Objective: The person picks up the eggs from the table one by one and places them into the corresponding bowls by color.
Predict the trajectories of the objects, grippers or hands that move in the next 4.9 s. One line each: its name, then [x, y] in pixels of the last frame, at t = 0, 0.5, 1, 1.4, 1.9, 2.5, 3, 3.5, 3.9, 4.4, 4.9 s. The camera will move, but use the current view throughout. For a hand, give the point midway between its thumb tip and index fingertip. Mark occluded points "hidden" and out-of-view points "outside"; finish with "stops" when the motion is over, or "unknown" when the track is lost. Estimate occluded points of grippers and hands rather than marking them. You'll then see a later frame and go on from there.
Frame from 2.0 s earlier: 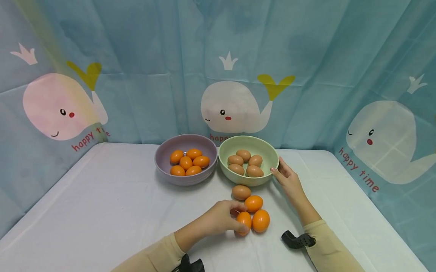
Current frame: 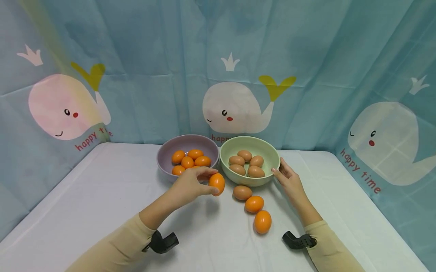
orange egg: [217, 184] [203, 169] [192, 155] [189, 146] [188, 143] [184, 146] [185, 152] stops
left hand: [214, 182] [199, 167] [188, 153] [183, 143] [182, 140] [181, 143] [182, 149] [183, 152] [183, 147] [211, 146] [237, 167]

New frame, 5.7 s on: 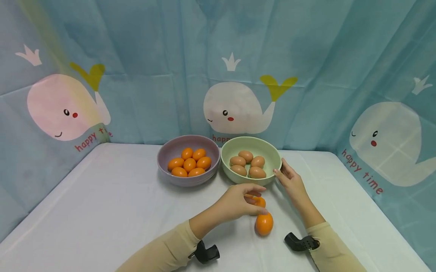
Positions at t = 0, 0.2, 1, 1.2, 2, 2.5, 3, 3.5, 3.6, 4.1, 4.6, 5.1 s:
orange egg: [264, 224] [264, 224] [264, 224] [264, 224] [263, 227] [263, 229] [260, 214] [249, 192] [244, 185] [215, 169] [198, 157] [183, 149]
left hand: [264, 202] [266, 208] [268, 222] [267, 224] [264, 231] [263, 233] [259, 217] [246, 192] [241, 186] [212, 168] [193, 155] [178, 147]

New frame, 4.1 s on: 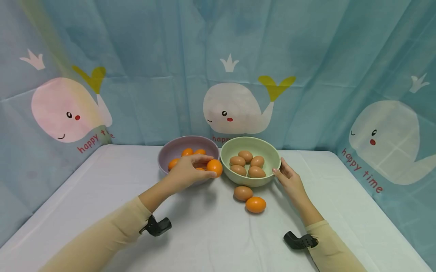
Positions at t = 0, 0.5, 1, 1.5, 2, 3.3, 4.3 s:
orange egg: [214, 168] [197, 157] [183, 149] [177, 149] [176, 150] [177, 155] [177, 158]
left hand: [211, 167] [192, 155] [178, 148] [172, 147] [172, 148] [174, 155] [228, 167]

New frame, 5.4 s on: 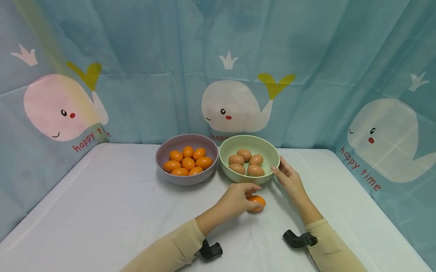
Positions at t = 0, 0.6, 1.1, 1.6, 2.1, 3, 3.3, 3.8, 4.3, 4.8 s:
orange egg: [255, 203] [256, 205] [256, 209] [239, 190] [218, 168] [192, 159] [190, 161] stops
left hand: [259, 200] [257, 206] [255, 212] [237, 193] [215, 169] [188, 159] [185, 160] [184, 161] [183, 159] [209, 158]

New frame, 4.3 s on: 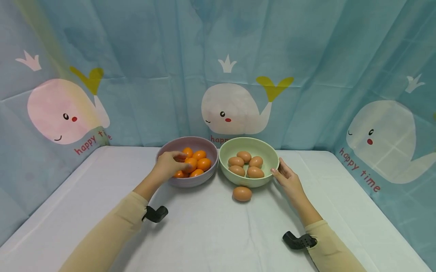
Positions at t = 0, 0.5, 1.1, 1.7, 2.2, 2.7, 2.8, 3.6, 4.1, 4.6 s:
brown egg: [242, 193] [242, 193] [242, 193] [242, 193] [243, 194] [241, 197] [240, 197] [243, 170] [244, 164] [245, 165]
left hand: [183, 161] [209, 160] [230, 181] [233, 191] [235, 193] [235, 197] [234, 197] [236, 170] [240, 164] [241, 166]

